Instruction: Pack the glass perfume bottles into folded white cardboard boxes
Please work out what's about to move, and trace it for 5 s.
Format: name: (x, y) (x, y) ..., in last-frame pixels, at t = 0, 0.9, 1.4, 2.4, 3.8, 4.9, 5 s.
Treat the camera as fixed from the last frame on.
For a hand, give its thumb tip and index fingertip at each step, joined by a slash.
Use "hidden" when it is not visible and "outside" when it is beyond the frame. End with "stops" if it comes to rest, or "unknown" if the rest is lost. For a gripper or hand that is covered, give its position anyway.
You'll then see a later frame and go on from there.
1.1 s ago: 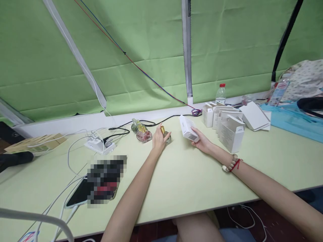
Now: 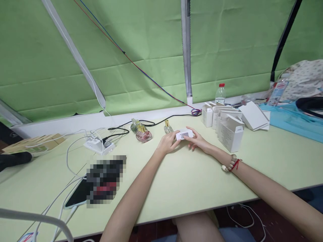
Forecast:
white cardboard perfume box: (185, 135) (185, 129) stops
gold-capped glass perfume bottle: (144, 136) (140, 133) (159, 130) (161, 129) (167, 128) (161, 126) (163, 125)
left hand: (180, 140)/(181, 132) (153, 134)/(142, 128) (161, 132)/(155, 124) (167, 135)/(163, 125) (172, 139)/(176, 134) (166, 137)/(164, 131) (161, 135)/(156, 126)

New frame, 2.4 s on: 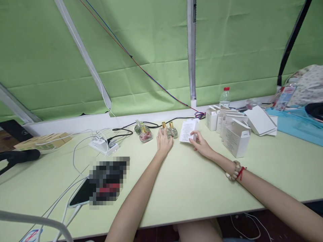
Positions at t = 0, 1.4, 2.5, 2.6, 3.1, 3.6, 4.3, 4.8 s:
white cardboard perfume box: (189, 131) (189, 131) (189, 131) (189, 131) (189, 131) (189, 132) (189, 136) (210, 129)
gold-capped glass perfume bottle: (146, 135) (146, 135) (146, 135) (146, 135) (152, 131) (162, 128) stops
left hand: (170, 137)/(166, 127) (175, 141)/(180, 137) (170, 139)/(167, 133) (165, 137)/(160, 128) (159, 136)/(148, 130) (165, 139)/(164, 131) (151, 137)/(141, 134) (154, 136)/(147, 133)
right hand: (190, 139)/(190, 135) (190, 139)/(190, 135) (190, 140)/(191, 135) (190, 140)/(191, 135) (190, 140)/(190, 135) (190, 140)/(191, 135) (197, 138)/(193, 135) (200, 135)/(196, 140)

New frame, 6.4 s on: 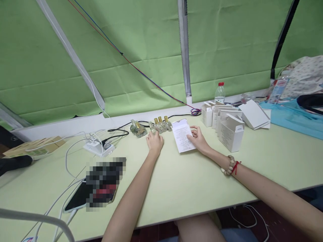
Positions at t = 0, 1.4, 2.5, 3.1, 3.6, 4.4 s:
round silver-capped perfume bottle: (152, 130) (153, 131) (153, 131) (153, 131) (157, 131) (163, 133)
left hand: (159, 136)/(158, 134) (178, 139)/(178, 129) (177, 135)/(177, 130) (156, 131)/(144, 126) (160, 131)/(154, 132) (161, 130)/(159, 126)

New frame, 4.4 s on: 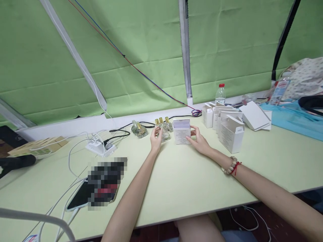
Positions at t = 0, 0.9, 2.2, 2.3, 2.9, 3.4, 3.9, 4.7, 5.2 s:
white cardboard perfume box: (182, 132) (189, 133) (185, 133) stops
round silver-capped perfume bottle: (164, 134) (170, 137) (189, 144) (189, 144) (190, 143) (190, 143) (190, 145) (193, 135) (200, 132)
left hand: (162, 130)/(160, 127) (175, 138)/(171, 129) (190, 143)/(189, 138) (190, 143)/(189, 139) (190, 143)/(189, 138) (191, 143)/(189, 139) (187, 141)/(188, 139) (179, 136)/(180, 139) (180, 137)/(177, 133)
right hand: (187, 137)/(190, 127) (197, 128)/(200, 123) (188, 134)/(184, 132) (188, 134)/(184, 131) (188, 131)/(185, 127) (189, 132)/(185, 132) (188, 138)/(185, 133) (190, 134)/(196, 121) (199, 130)/(206, 120)

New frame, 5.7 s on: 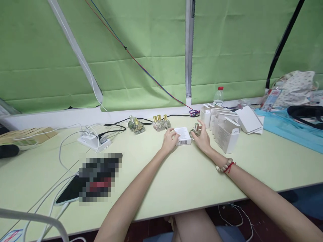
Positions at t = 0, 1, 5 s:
left hand: (177, 134)/(179, 136) (184, 156)/(184, 151) unknown
right hand: (193, 132)/(198, 120) (195, 138)/(199, 128) (201, 148)/(203, 136)

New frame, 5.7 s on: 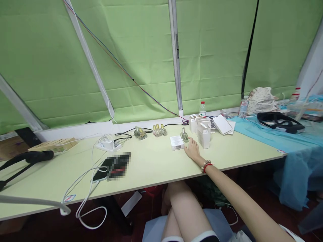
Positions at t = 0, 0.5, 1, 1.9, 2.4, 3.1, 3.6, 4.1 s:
white cardboard perfume box: (177, 143) (177, 143) (177, 143) (177, 143) (171, 145) (170, 140) stops
round silver-capped perfume bottle: (184, 136) (184, 136) (182, 135) (179, 136) (179, 136) (173, 132) (171, 135) (170, 135)
right hand: (187, 147)/(189, 138) (188, 142)/(189, 136) (182, 133)/(182, 132) (178, 138)/(177, 135) (177, 137)/(178, 133) (174, 137)/(171, 137) (174, 137)/(170, 132) (174, 136)/(171, 128)

